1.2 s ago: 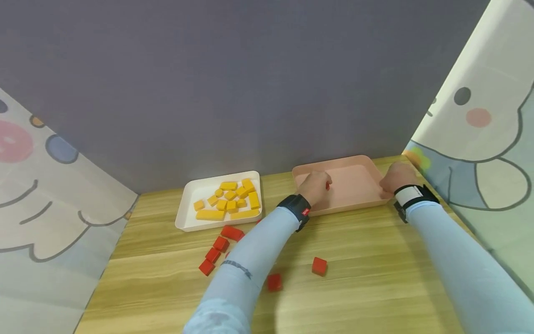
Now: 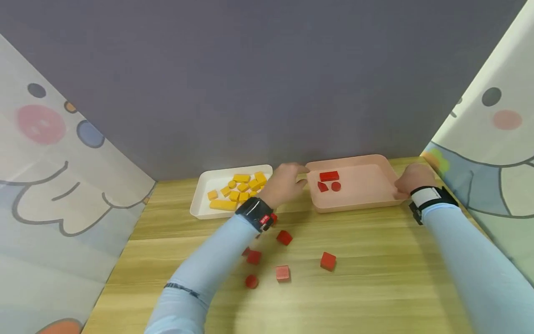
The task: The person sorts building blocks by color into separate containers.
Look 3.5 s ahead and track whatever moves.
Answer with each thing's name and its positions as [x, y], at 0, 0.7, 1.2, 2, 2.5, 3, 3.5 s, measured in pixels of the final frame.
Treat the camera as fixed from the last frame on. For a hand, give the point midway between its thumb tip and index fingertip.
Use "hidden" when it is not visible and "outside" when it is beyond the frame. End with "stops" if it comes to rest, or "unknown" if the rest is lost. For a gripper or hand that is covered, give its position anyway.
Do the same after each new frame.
red cube block: hidden [219, 254] [219, 254] [221, 253] [222, 252] [222, 229] [278, 188]
left hand: [309, 177] [236, 218] [221, 248] [220, 264] [221, 263] [224, 237] [283, 191]

